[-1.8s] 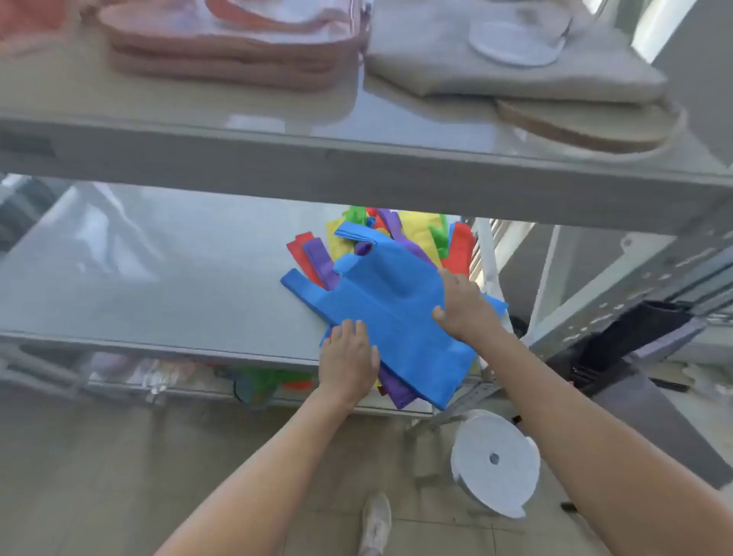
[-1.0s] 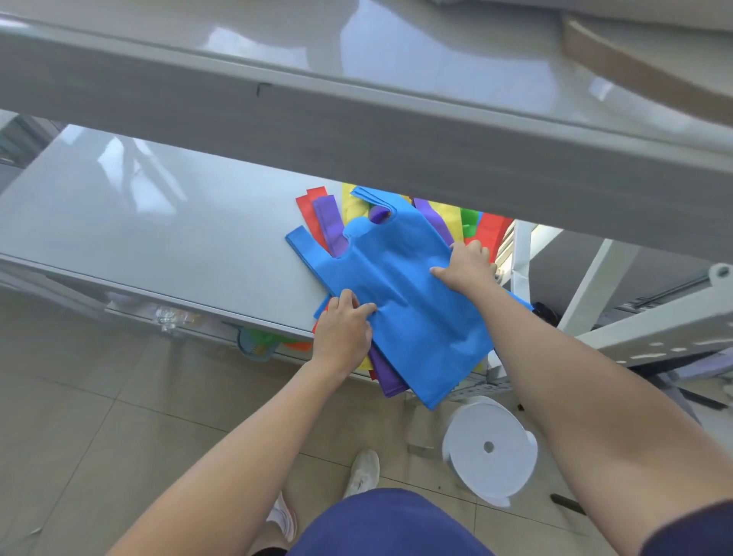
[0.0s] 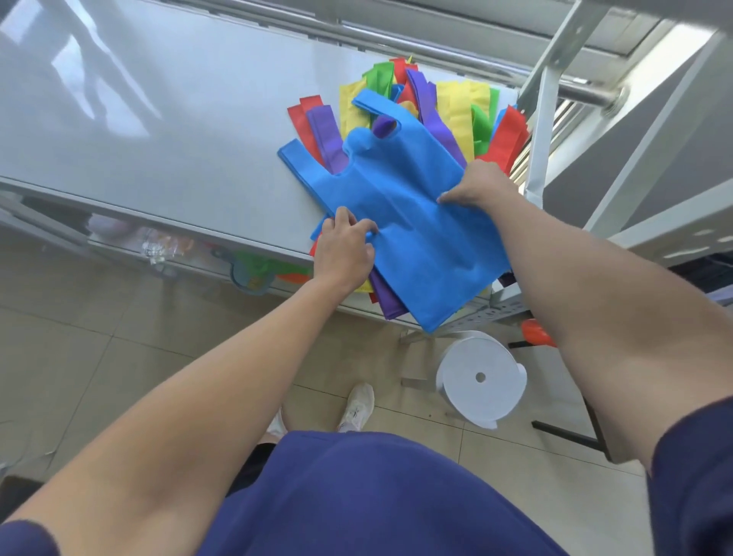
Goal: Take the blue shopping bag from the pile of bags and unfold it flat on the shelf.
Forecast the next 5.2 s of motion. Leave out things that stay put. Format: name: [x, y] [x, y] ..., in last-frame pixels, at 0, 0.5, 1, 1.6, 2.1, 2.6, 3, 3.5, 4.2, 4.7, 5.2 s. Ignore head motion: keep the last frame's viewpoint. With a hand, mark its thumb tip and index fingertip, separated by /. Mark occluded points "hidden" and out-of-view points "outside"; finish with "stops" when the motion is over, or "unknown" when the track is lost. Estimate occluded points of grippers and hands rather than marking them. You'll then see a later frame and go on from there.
blue shopping bag: [412, 212] [404, 182] [387, 203] [48, 237] outside outside outside outside outside outside outside
left hand: [367, 241]/[373, 229] [335, 215]/[352, 265] [346, 204]/[347, 203] outside outside outside outside outside outside outside outside
right hand: [445, 203]/[466, 193] [450, 160]/[440, 161] [435, 195]/[432, 187] [92, 176]/[79, 179] outside outside outside outside outside outside outside

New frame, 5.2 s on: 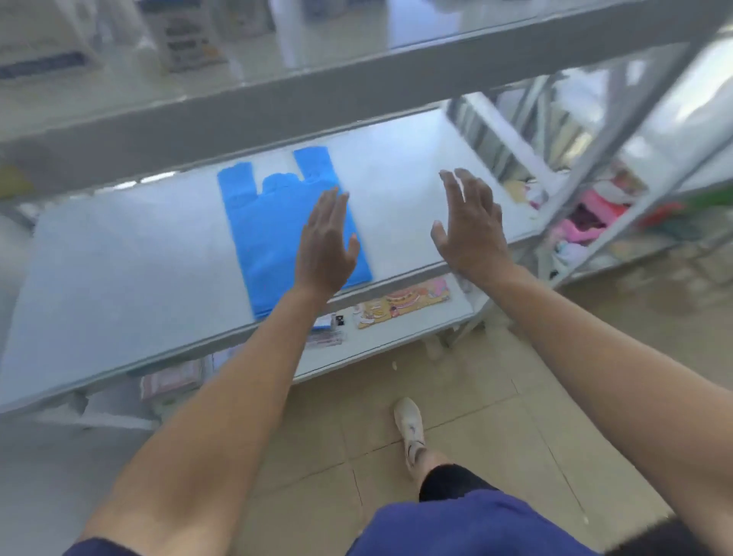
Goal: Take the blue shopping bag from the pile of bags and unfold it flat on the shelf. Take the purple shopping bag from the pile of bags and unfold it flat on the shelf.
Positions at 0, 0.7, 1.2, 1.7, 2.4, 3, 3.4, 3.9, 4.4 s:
left hand: [348, 238]/[341, 197] outside outside outside outside outside outside outside outside
right hand: [440, 226]/[448, 176] outside outside outside outside outside outside outside outside

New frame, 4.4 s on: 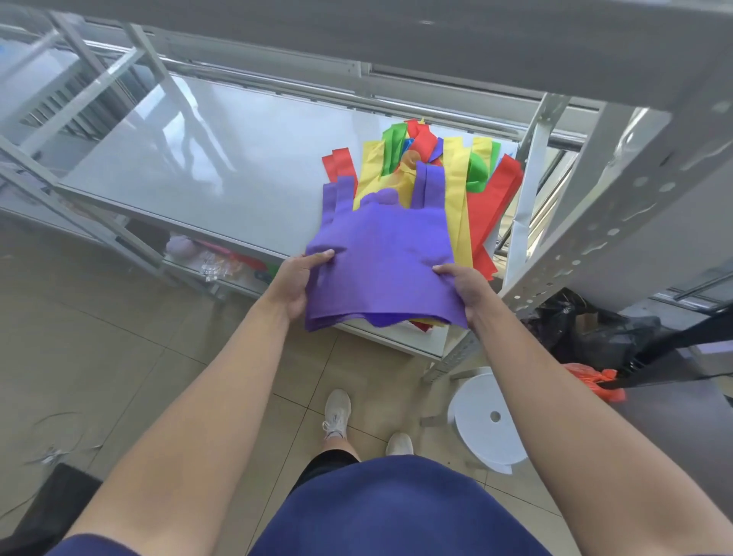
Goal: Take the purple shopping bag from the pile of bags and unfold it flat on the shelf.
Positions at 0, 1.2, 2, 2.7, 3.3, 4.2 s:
purple shopping bag: [384, 259] outside outside outside outside outside
left hand: [336, 254]/[342, 253] outside outside outside outside outside
right hand: [430, 273]/[423, 269] outside outside outside outside outside

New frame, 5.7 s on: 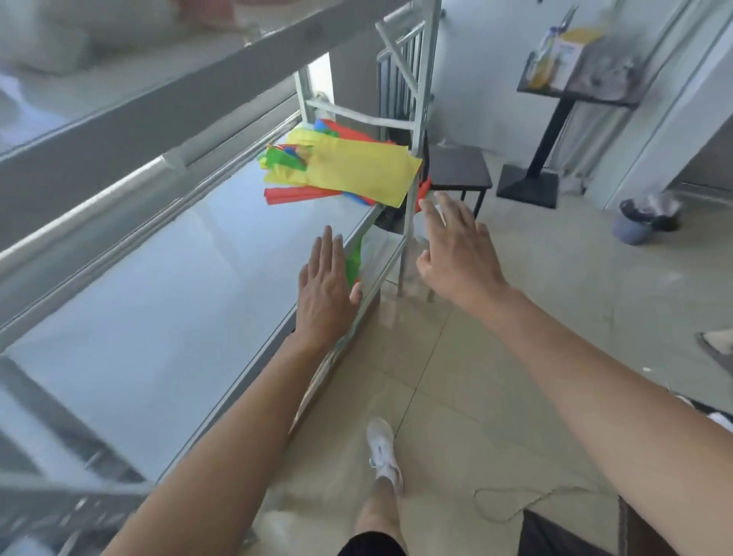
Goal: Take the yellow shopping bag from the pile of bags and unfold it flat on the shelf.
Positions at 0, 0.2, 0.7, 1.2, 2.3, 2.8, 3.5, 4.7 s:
yellow shopping bag: [353, 167] [353, 167] [353, 167] [353, 167] [359, 168] [368, 176] [370, 175] [323, 275]
left hand: [357, 283]/[332, 235] [374, 223]/[354, 187] [375, 168]/[355, 147] [415, 184]/[384, 163] [399, 188]/[385, 172] [382, 181]/[374, 189] [377, 168]/[371, 179] [324, 279]/[304, 282]
right hand: [431, 255]/[430, 204] [434, 197]/[432, 160] [414, 130]/[408, 114] [387, 151]/[382, 142] [398, 146]/[393, 152] [393, 144]/[390, 147] [394, 146]/[391, 149] [324, 222]/[320, 226]

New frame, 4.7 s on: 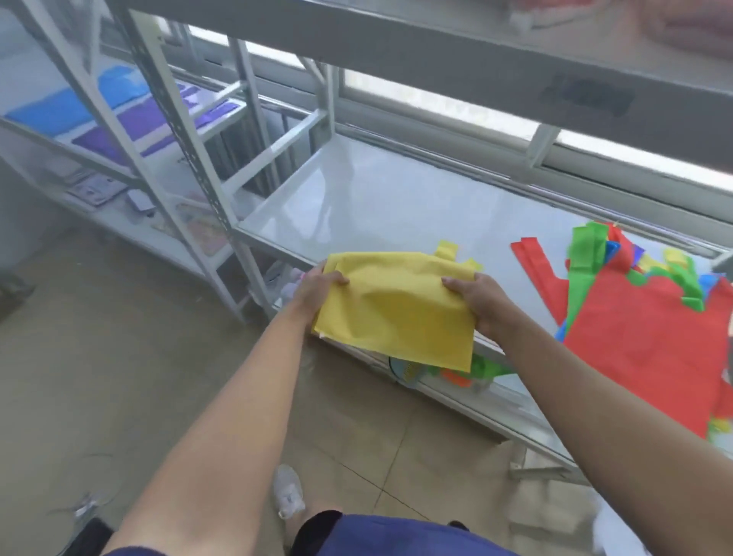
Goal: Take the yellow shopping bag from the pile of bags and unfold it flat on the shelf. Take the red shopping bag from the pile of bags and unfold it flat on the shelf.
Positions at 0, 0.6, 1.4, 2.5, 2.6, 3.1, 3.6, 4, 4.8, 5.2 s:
yellow shopping bag: [399, 304] [364, 164] [344, 213] [335, 206] stops
red shopping bag: [647, 344] [647, 344] [647, 344] [647, 344] [647, 344] [647, 344] [590, 346] [593, 340] [575, 361] [577, 377]
left hand: [348, 282]/[351, 268] [295, 147]/[304, 117] [293, 195]/[300, 187] [428, 302]/[446, 279] [460, 319]/[481, 296] [598, 348]/[595, 338] [611, 324]/[587, 301] [612, 341]/[622, 348] [582, 368]/[594, 372] [606, 366]/[597, 375]
right hand: [442, 280]/[442, 280] [393, 178]/[399, 160] [367, 220]/[370, 214] [553, 350]/[593, 318] [593, 378]/[631, 344] [687, 405]/[709, 393] [691, 387]/[717, 385] [719, 384]/outside [709, 396]/[697, 397] [704, 421]/[690, 413]

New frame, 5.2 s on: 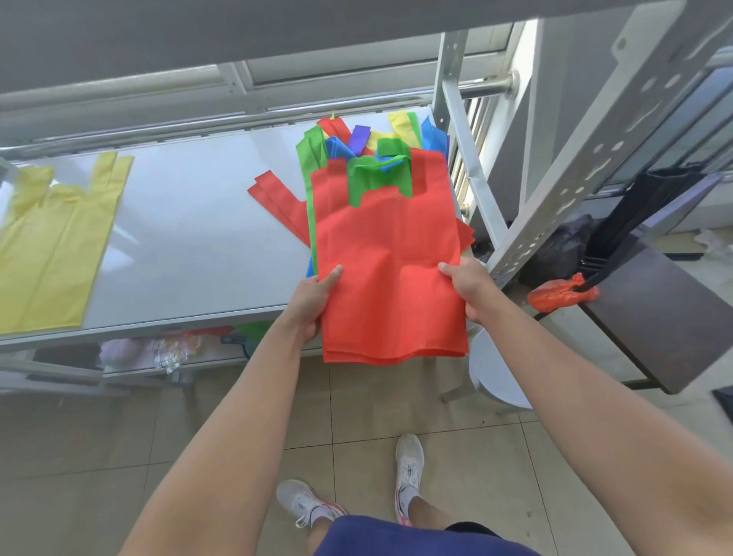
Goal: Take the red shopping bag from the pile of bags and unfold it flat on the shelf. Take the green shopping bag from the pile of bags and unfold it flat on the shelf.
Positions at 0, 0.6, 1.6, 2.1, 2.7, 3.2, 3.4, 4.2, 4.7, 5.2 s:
red shopping bag: [389, 269] [399, 272] [180, 340] [145, 284] [194, 234] [187, 237] [188, 239] [179, 241] stops
green shopping bag: [376, 181] [376, 181] [376, 181] [376, 181] [376, 181] [376, 181] [376, 181] [376, 181] [376, 237] [376, 237]
left hand: [344, 271]/[348, 281] [349, 266]/[349, 282] [55, 339]/[69, 328] [24, 274]/[29, 253] [115, 236]/[114, 229] [127, 256]/[118, 236] [122, 260]/[116, 235] [242, 278]/[248, 255] [319, 285]/[334, 264] [329, 295]/[335, 263]
right hand: [439, 266]/[435, 263] [444, 270]/[444, 260] [188, 325]/[187, 311] [144, 254]/[153, 236] [225, 228]/[232, 216] [228, 232]/[225, 221] [223, 230]/[232, 217] [379, 246]/[397, 222] [418, 245]/[436, 221] [420, 256]/[440, 240]

